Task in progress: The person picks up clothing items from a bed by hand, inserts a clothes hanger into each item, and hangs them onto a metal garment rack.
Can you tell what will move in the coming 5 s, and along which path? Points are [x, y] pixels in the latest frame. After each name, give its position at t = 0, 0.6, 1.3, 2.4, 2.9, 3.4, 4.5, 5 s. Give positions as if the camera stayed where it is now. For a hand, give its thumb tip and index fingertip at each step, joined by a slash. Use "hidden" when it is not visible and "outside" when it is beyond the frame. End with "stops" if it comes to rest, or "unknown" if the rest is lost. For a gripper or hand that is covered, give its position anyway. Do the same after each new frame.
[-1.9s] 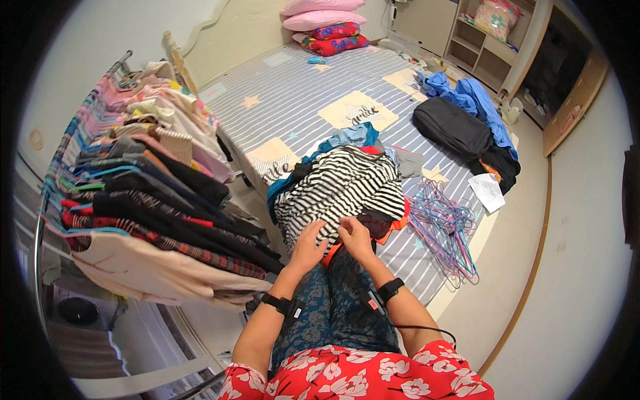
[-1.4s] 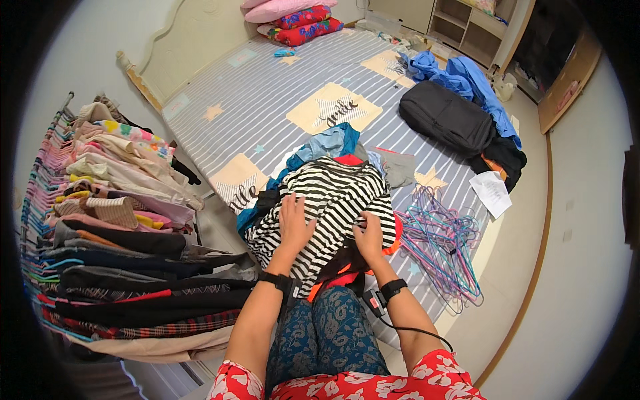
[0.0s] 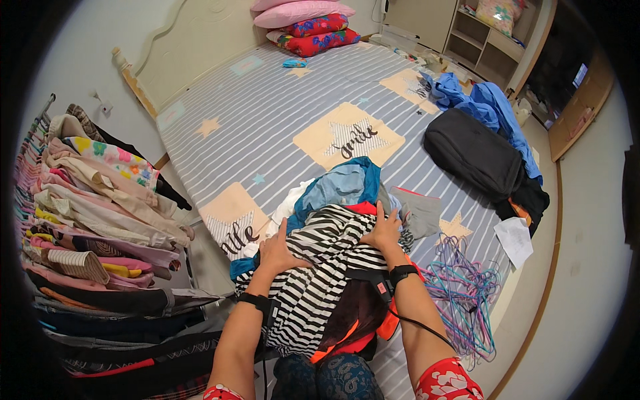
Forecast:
black and white striped shirt: [312, 268] [339, 302] [330, 305] [320, 332] [299, 361] [273, 399] [359, 376] [365, 370]
dark brown shirt: [355, 308] [371, 348] [320, 399] stops
pile of red, orange and blue clothes: [345, 215] [350, 255] [358, 280] stops
left hand: [310, 268]/[283, 221] [315, 320]/[309, 292] [329, 309]/[316, 266] [309, 330]/[304, 313] [253, 359]/[243, 357] outside [371, 365]/[361, 360] [377, 351]/[375, 353]
right hand: [360, 240]/[380, 201] [384, 281]/[380, 268] [396, 303]/[392, 294] [374, 371]/[374, 366] [358, 394]/[355, 386] [368, 395]/[365, 393] [413, 359]/[422, 345] [449, 329]/[461, 324]

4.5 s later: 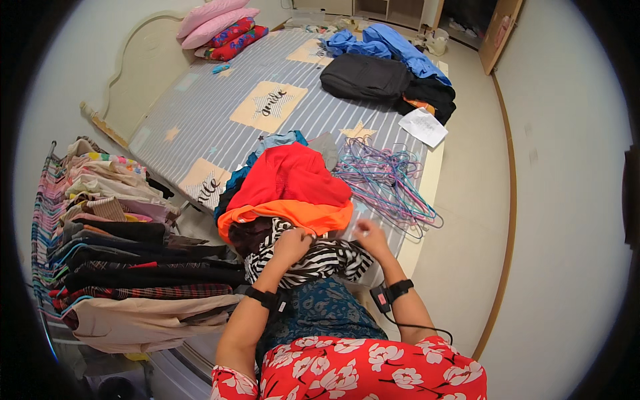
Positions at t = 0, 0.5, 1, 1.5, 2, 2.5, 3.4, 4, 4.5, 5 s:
black and white striped shirt: [312, 260] [317, 254] [316, 254] [316, 254] [317, 253] [317, 253] [316, 254] [316, 253] [303, 249] [272, 254]
purple clothes hanger: hidden hidden hidden hidden hidden [386, 182] [392, 178] [394, 154] [362, 160] [309, 216]
left hand: [309, 238]/[303, 239] [312, 227]/[314, 232] [311, 232]/[310, 238] [311, 234]/[308, 238] [314, 234]/[311, 239] [311, 232]/[310, 238] [311, 232]/[311, 237] [312, 233]/[311, 237] [274, 200]/[277, 201] [227, 200]/[225, 198]
right hand: [351, 234]/[357, 223] [388, 213]/[399, 207] [390, 209]/[395, 212] [385, 221]/[391, 223] [383, 212]/[387, 205] [379, 209]/[381, 207] [389, 209]/[392, 201] [398, 195]/[401, 187] [361, 190]/[368, 174] [336, 221]/[330, 214]

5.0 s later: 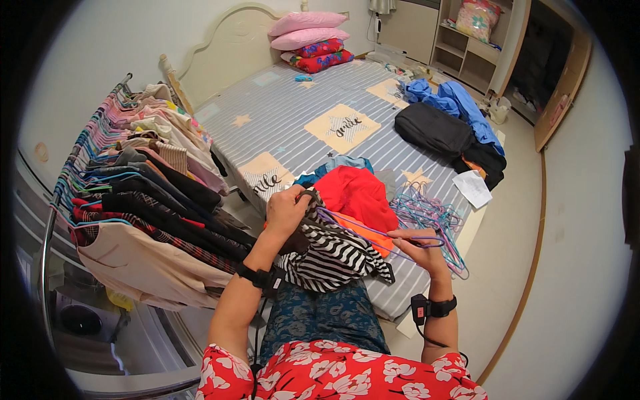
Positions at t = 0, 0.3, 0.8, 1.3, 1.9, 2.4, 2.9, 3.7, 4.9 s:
black and white striped shirt: [328, 254] [326, 257] [319, 264] [314, 257] [312, 256] [322, 248] [319, 249] [320, 250] [214, 312]
purple clothes hanger: [372, 232] [360, 233] [347, 238] [331, 202] [305, 207] [303, 212] [294, 213] [292, 214] [149, 284]
left hand: [306, 194]/[303, 192] [316, 210]/[313, 205] [315, 246]/[312, 236] [287, 224]/[289, 217] [272, 235]/[272, 228] [264, 243]/[266, 236] [256, 245]/[259, 236] [255, 246]/[257, 235] [143, 317]/[144, 307]
right hand: [395, 241]/[392, 234] [369, 240]/[365, 231] [344, 240]/[348, 237] [362, 225]/[366, 227] [365, 214]/[364, 216] [380, 192]/[380, 192] [377, 187]/[377, 186] [378, 185]/[378, 185] [215, 249]/[215, 231]

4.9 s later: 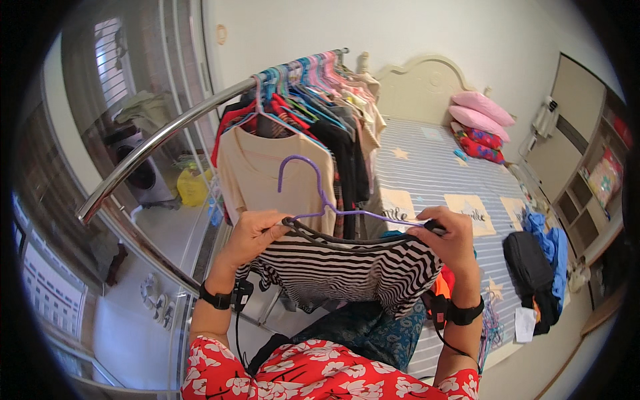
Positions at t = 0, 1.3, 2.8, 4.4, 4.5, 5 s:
black and white striped shirt: [340, 268] [270, 195] [276, 202] stops
dark brown shirt: hidden hidden [429, 287] [412, 308] [412, 309] [417, 307]
purple clothes hanger: [330, 210] [261, 115] stops
thin blue wire hanger: hidden hidden hidden [464, 337] [464, 337] [482, 315]
left hand: [287, 225]/[290, 219] [336, 213]/[328, 182] [426, 251]/[427, 241] [425, 306]/[425, 305] [423, 306]/[423, 305] [422, 297]/[428, 302]
right hand: [410, 229]/[423, 219] [328, 187]/[331, 159] [460, 284]/[457, 284] [444, 333]/[448, 342] [444, 333]/[446, 341] [467, 328]/[463, 327]

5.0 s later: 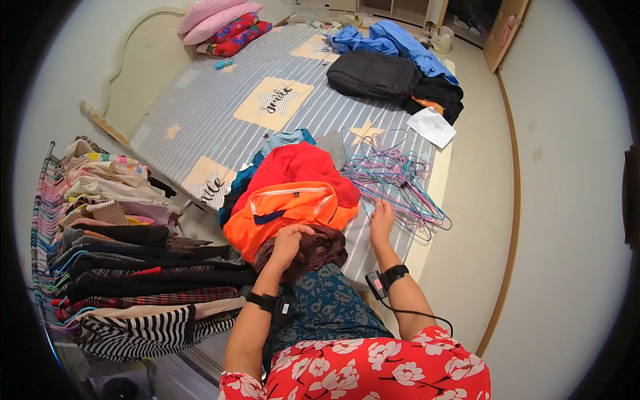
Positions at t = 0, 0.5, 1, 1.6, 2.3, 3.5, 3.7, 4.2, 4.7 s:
dark brown shirt: [308, 249] [300, 253] [283, 248] [261, 259] [273, 264] [273, 247] [253, 244] [233, 267] [214, 300]
thin blue wire hanger: [380, 172] [296, 190] [321, 227] [298, 229] [275, 238] [268, 225] [236, 221] [212, 242] [190, 244]
left hand: [301, 237]/[313, 233] [293, 211]/[298, 212] [254, 234]/[260, 215] [294, 272]/[292, 246] [254, 257]/[251, 251] [234, 265]/[231, 265] [221, 256]/[221, 256] [211, 266]/[208, 255] [182, 307]/[177, 300]
right hand: [379, 201]/[375, 203] [332, 239]/[329, 232] [348, 212]/[344, 210] [305, 237]/[304, 237] [299, 218]/[299, 213] [313, 200]/[312, 196] [281, 237]/[284, 231] [213, 259]/[206, 238] [186, 241]/[185, 237]

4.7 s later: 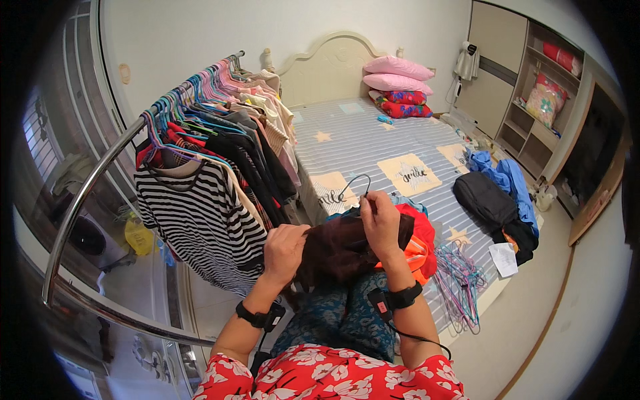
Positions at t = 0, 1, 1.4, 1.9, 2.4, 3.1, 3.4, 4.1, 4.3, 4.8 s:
dark brown shirt: [340, 248] [279, 247] [260, 227] [229, 235] [234, 236] [236, 247] [217, 224] [210, 221] [210, 229] [210, 229]
thin blue wire hanger: [358, 205] [265, 200] [193, 176] [154, 193] [163, 198] [183, 186] [157, 152] [154, 152] [152, 153] hidden
left hand: [305, 235]/[307, 228] [213, 235]/[209, 230] [177, 230]/[172, 221] [143, 235]/[139, 229] [150, 232]/[148, 226] [155, 231]/[147, 222] [147, 225]/[129, 225] [184, 223]/[159, 211] [210, 223]/[188, 208] [327, 238]/[328, 223]
right hand: [361, 201]/[364, 198] [307, 184]/[315, 174] [228, 188]/[223, 169] [264, 176]/[277, 134] [262, 165]/[264, 153] [236, 182]/[239, 177] [209, 158]/[213, 156] [200, 170]/[200, 161] [219, 193]/[213, 172] [331, 229]/[331, 219]

